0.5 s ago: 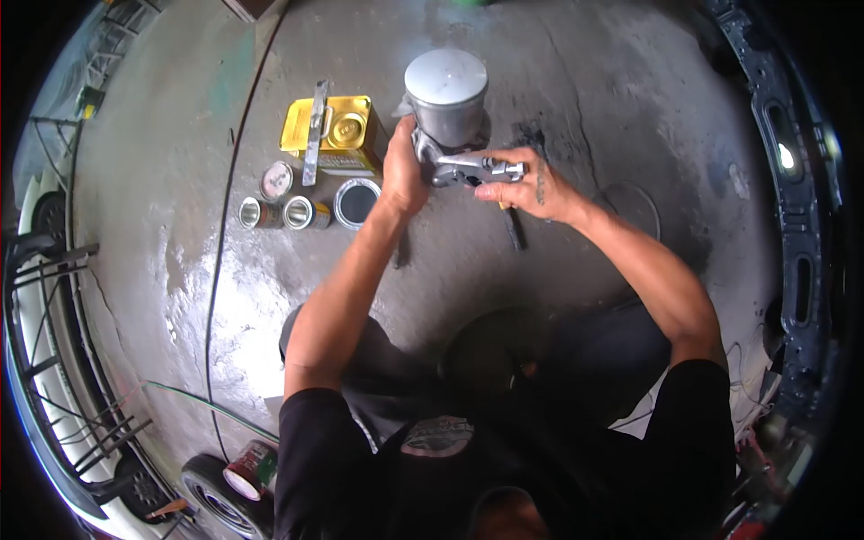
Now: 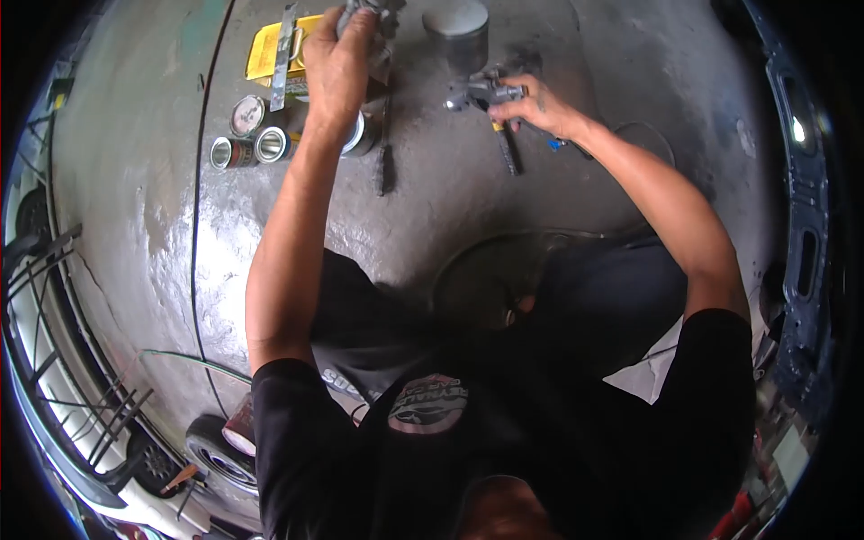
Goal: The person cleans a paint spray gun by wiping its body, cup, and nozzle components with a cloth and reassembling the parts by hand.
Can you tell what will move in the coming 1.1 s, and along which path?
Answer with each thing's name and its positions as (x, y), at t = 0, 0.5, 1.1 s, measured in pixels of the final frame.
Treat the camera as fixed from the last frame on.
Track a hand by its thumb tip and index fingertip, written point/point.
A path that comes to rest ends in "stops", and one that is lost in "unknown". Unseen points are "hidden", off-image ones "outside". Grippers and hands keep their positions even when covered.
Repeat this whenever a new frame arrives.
paint spray gun with cup: (466, 65) (424, 195) (427, 194)
gray cleaning cloth: (374, 20) (387, 32) (403, 47)
left hand: (364, 12)/(367, 9) (369, 7)/outside (388, 56)/(396, 26)
right hand: (487, 112)/(479, 96) (468, 219)/(443, 207) (501, 178)/(473, 146)

